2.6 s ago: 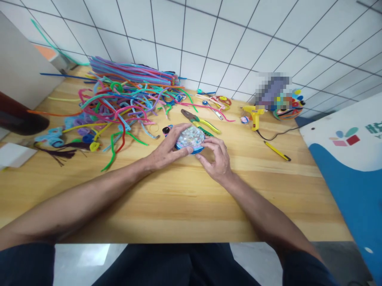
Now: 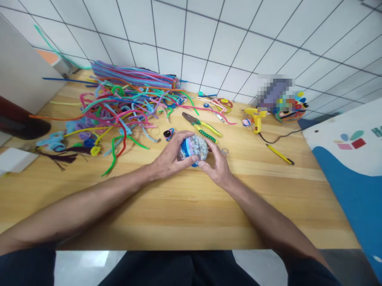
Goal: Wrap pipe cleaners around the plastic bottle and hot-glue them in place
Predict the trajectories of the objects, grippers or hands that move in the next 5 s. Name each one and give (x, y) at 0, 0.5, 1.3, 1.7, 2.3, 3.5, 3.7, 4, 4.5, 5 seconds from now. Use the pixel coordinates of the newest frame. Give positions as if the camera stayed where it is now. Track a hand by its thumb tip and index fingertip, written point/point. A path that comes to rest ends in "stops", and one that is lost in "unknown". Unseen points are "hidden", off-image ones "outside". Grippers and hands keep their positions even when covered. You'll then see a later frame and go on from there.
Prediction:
left hand: (196, 158)/(196, 134) (193, 153)/(196, 138) (196, 159)/(192, 133) (189, 137)/(192, 133) (196, 153)/(188, 128) (198, 158)/(195, 129) (197, 155)/(198, 133) (196, 152)/(198, 132) (196, 148)/(194, 130) (199, 157)/(196, 130)

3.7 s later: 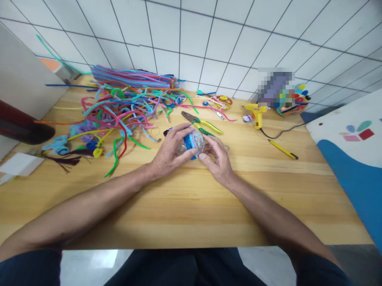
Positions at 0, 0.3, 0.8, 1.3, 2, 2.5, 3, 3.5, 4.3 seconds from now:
left hand: (197, 152)/(197, 130) (196, 150)/(197, 130) (196, 146)/(193, 128) (199, 154)/(195, 127) (192, 144)/(193, 131) (194, 148)/(192, 133) (192, 142)/(191, 133) (195, 144)/(190, 131) (195, 148)/(191, 130)

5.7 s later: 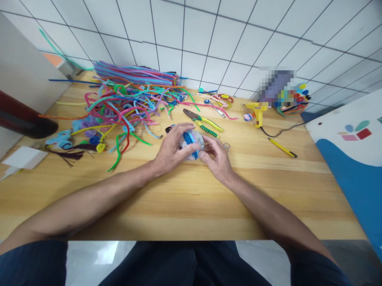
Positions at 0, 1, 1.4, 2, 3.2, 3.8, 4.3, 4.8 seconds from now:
left hand: (199, 144)/(195, 130) (194, 137)/(191, 130) (201, 150)/(194, 127) (193, 134)/(190, 123) (195, 140)/(189, 123) (196, 141)/(191, 124) (198, 144)/(191, 125) (199, 147)/(190, 125)

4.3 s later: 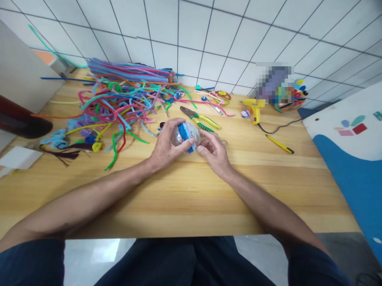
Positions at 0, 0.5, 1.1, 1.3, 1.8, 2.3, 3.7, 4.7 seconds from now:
right hand: (196, 147)/(198, 131) (198, 145)/(199, 132) (195, 150)/(199, 133) (195, 151)/(199, 132) (195, 151)/(201, 137) (193, 155)/(199, 138) (257, 100)/(249, 117) (259, 105)/(248, 115)

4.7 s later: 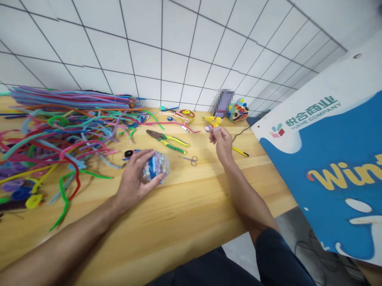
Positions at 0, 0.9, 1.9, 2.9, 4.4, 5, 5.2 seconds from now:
yellow hot glue gun: (213, 121) (213, 121) (214, 121) (190, 169) stops
left hand: (162, 172)/(156, 153) (169, 184)/(161, 156) (165, 177)/(159, 154) stops
right hand: (213, 127)/(208, 134) (187, 155)/(187, 151) (212, 122)/(216, 124) (188, 166)/(184, 162) stops

